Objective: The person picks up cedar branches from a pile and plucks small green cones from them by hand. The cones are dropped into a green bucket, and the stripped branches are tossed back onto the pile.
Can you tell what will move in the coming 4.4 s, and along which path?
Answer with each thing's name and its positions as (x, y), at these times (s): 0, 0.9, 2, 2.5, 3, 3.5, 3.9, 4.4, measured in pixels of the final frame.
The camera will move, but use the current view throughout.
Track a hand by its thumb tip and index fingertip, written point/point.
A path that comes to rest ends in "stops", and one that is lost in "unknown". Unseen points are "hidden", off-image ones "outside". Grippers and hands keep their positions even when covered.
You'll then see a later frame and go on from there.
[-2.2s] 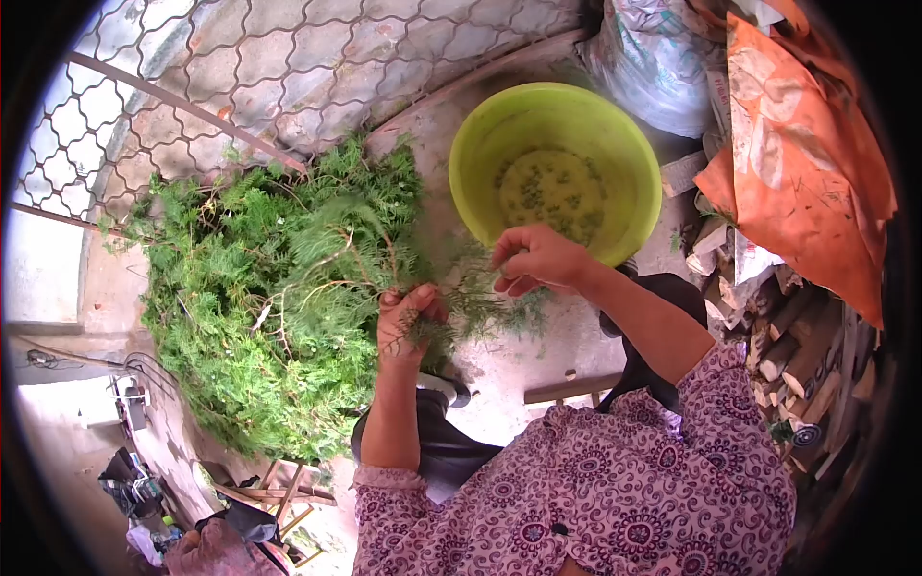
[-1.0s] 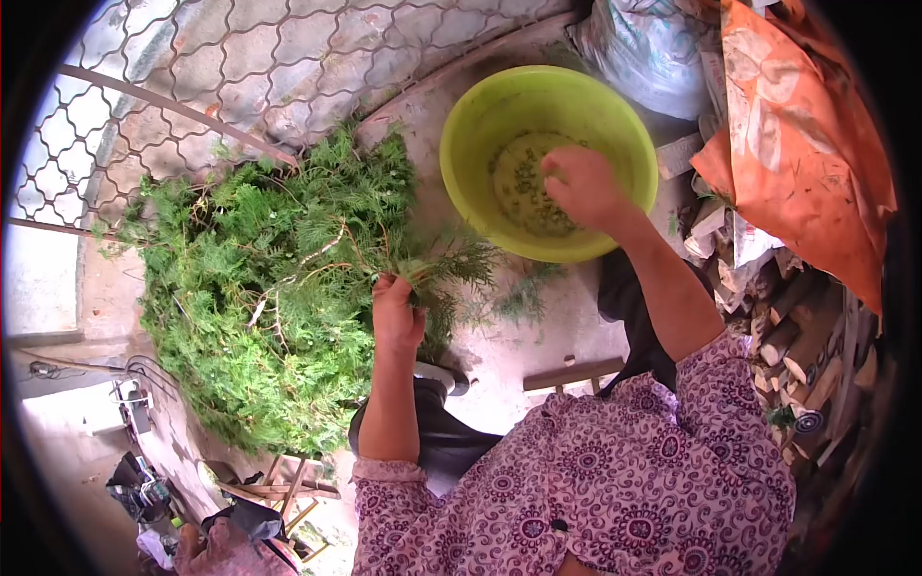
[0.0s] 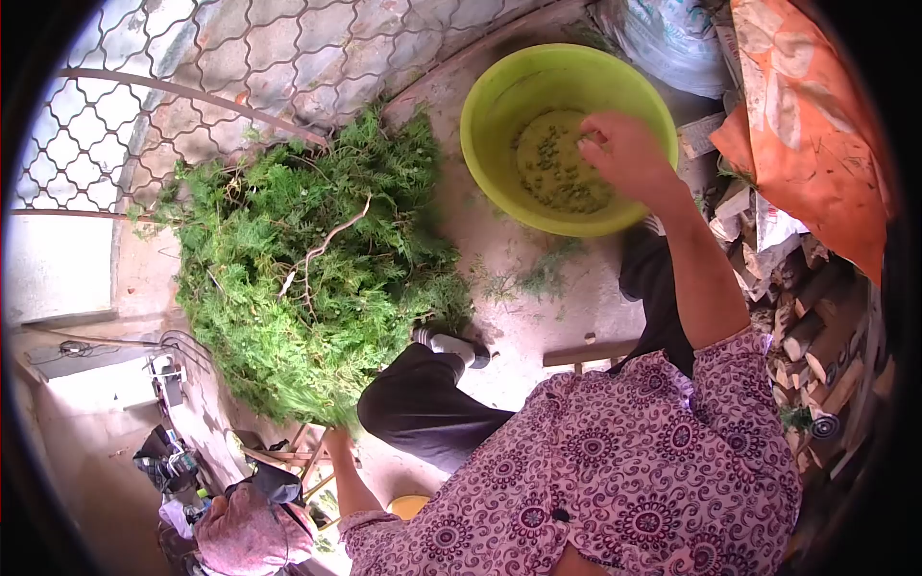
cedar branch with green cones: hidden (446, 296) (458, 278) (467, 222) (461, 221) (469, 225) (427, 239) (419, 240)
left hand: (339, 423)/(338, 428) (459, 327)/(454, 318) (425, 287)/(418, 277) (470, 248)/(459, 234) (435, 221)/(439, 221) (456, 226)/(453, 217) (405, 229)/(405, 222) (385, 244)/(386, 237)
right hand: (588, 145)/(588, 129) (564, 164)/(566, 144) (549, 205)/(551, 189) (467, 223)/(479, 237) (473, 245)/(478, 235) (483, 275)/(478, 265) (556, 177)/(565, 175) (547, 216)/(551, 216)

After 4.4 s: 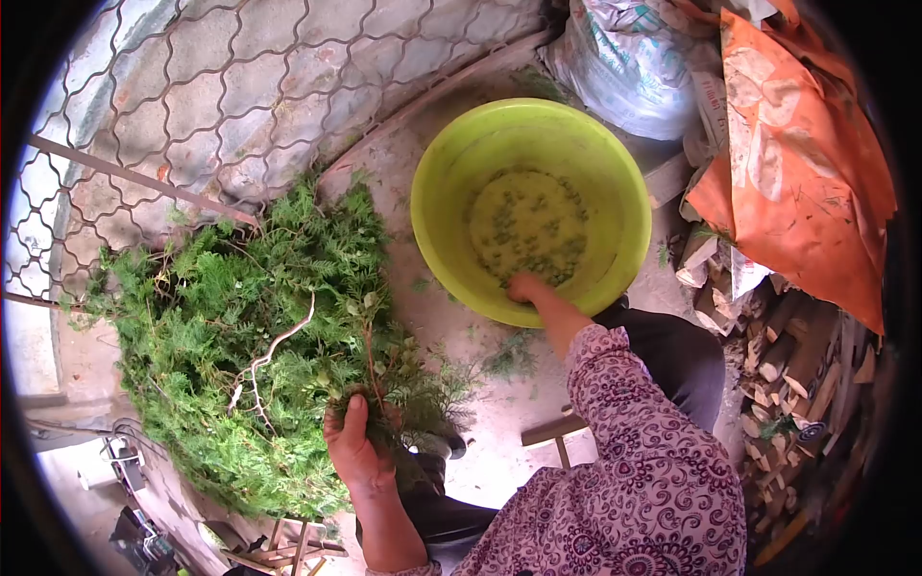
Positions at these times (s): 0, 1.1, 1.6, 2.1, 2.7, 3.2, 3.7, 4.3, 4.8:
cedar branch with green cones: (395, 389) (405, 399) (438, 393) (438, 397) (450, 386) (461, 389) (461, 400) (479, 439) (474, 415)
left hand: (355, 398)/(354, 388) (396, 398)/(388, 391) (420, 378)/(416, 370) (420, 376)/(415, 369) (435, 374)/(437, 368) (457, 375)/(462, 368) (461, 387)/(466, 377) (480, 429)/(493, 421) (467, 384)/(479, 383)
right hand: (508, 294)/(512, 292) (452, 323)/(443, 313) (443, 386)/(430, 349) (443, 382)/(441, 362) (495, 277)/(480, 271) (466, 374)/(462, 357) (460, 389)/(470, 371) (506, 344)/(514, 375) (470, 388)/(477, 373)

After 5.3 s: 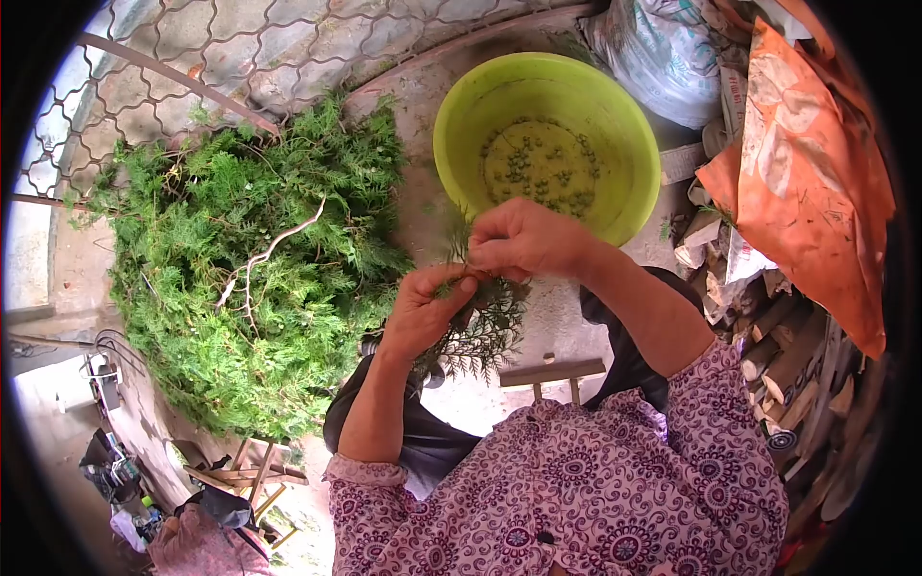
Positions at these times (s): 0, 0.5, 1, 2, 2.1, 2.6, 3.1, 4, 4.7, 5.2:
cedar branch with green cones: (475, 305) (461, 287) (463, 273) (453, 295) (449, 302) (428, 298) (432, 314) (409, 314) (435, 295) (459, 296)
left hand: (473, 282)/(484, 282) (433, 262)/(448, 261) (451, 277)/(457, 262) (467, 269)/(472, 269) (467, 283)/(472, 283) (428, 264)/(433, 266) (444, 295)/(447, 295) (343, 231)/(379, 223) (408, 242)/(414, 222) (446, 255)/(461, 240)
right hand: (478, 264)/(485, 267) (534, 160)/(531, 145) (491, 215)/(483, 208) (468, 260)/(476, 256) (471, 272)/(478, 275) (470, 259)/(465, 249) (466, 281)/(475, 292) (446, 344)/(442, 335) (461, 297)/(464, 291) (465, 257)/(456, 232)

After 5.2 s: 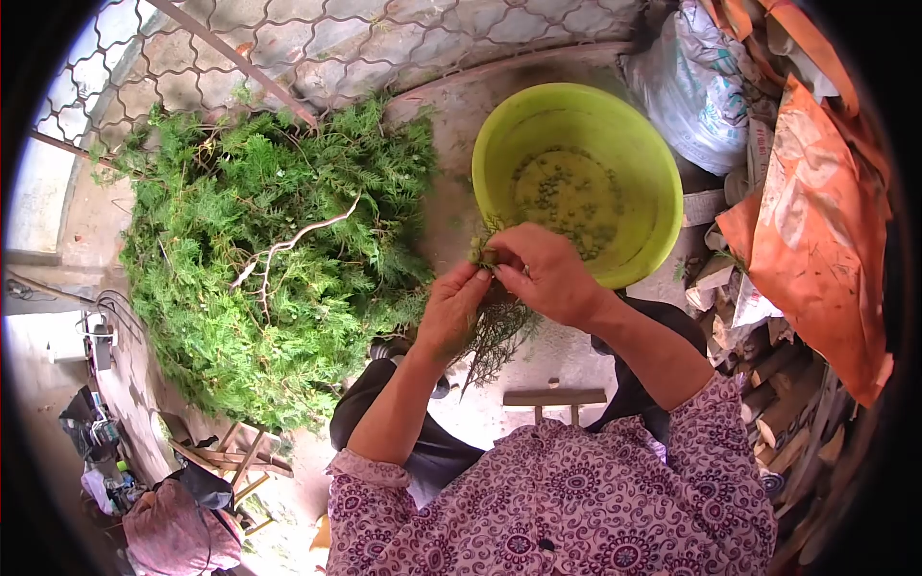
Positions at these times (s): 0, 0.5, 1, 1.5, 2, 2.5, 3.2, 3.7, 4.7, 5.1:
cedar branch with green cones: (493, 308) (488, 310) (499, 313) (507, 337) (505, 345) (501, 339) (420, 295) hidden hidden hidden
left hand: (486, 268)/(500, 256) (496, 290)/(509, 298) (503, 303)/(518, 305) (500, 329)/(512, 340) (493, 338)/(486, 357) (497, 339)/(503, 350) (389, 265)/(406, 264) (306, 320)/(319, 320) (391, 384)/(392, 375) (427, 348)/(422, 328)
right hand: (504, 272)/(499, 248) (513, 292)/(517, 274) (533, 252)/(526, 250) (517, 317)/(516, 311) (508, 330)/(508, 326) (514, 314)/(513, 314) (550, 238)/(547, 216) (561, 250)/(564, 234) (582, 268)/(577, 249) (591, 271)/(585, 248)

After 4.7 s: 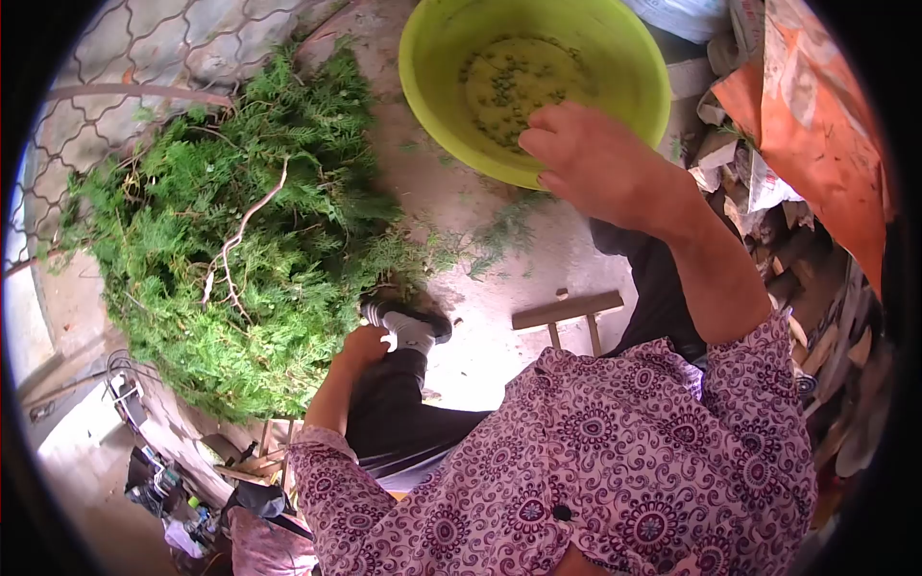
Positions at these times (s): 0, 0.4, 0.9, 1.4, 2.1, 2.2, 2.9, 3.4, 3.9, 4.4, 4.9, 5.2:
small cedar sprig with cones: hidden (416, 258) (425, 260) (426, 258) (406, 261) (422, 255) (435, 243) (467, 246) (476, 270) (458, 271) (451, 267) (447, 264)
left hand: (388, 344)/(387, 333) (415, 291)/(405, 271) (423, 276)/(426, 275) (394, 251)/(393, 250) (378, 271)/(372, 247) (417, 274)/(384, 219) (422, 264)/(434, 256) (466, 267)/(471, 258) (468, 261)/(480, 257) (439, 262)/(458, 263) (440, 259)/(459, 257) (439, 263)/(454, 263)
right hand: (560, 175)/(548, 151) (574, 178)/(558, 148) (580, 187)/(559, 151) (554, 208)/(546, 186) (449, 274)/(448, 263) (454, 279)/(453, 267) (481, 215)/(453, 190) (484, 233)/(458, 220) (498, 238)/(470, 221) (475, 182)/(462, 182) (465, 221)/(448, 218) (475, 189)/(466, 181)

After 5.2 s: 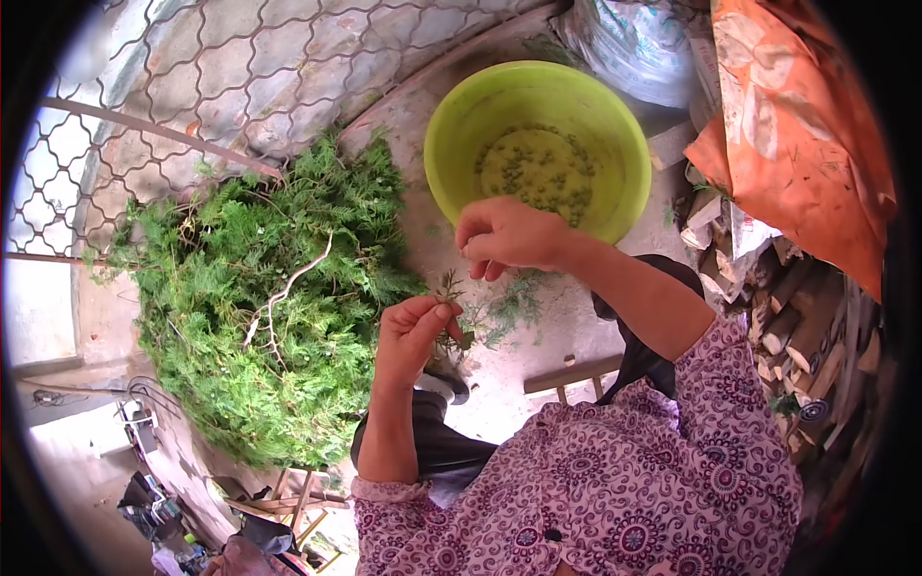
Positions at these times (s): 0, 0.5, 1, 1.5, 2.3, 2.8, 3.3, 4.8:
small cedar sprig with cones: (452, 311) (459, 320) (428, 307) (431, 304) (453, 298) (451, 299) (445, 302) (413, 296)
left hand: (446, 310)/(458, 312) (455, 310)/(466, 312) (398, 281)/(410, 278) (394, 282)/(399, 275) (449, 297)/(456, 294) (444, 294)/(450, 293) (429, 299)/(434, 290) (398, 294)/(403, 291)
right hand: (470, 258)/(465, 253) (458, 295)/(458, 283) (460, 257)/(456, 256) (458, 304)/(451, 296) (470, 290)/(469, 291) (453, 294)/(462, 286) (466, 280)/(464, 282) (454, 284)/(451, 282)

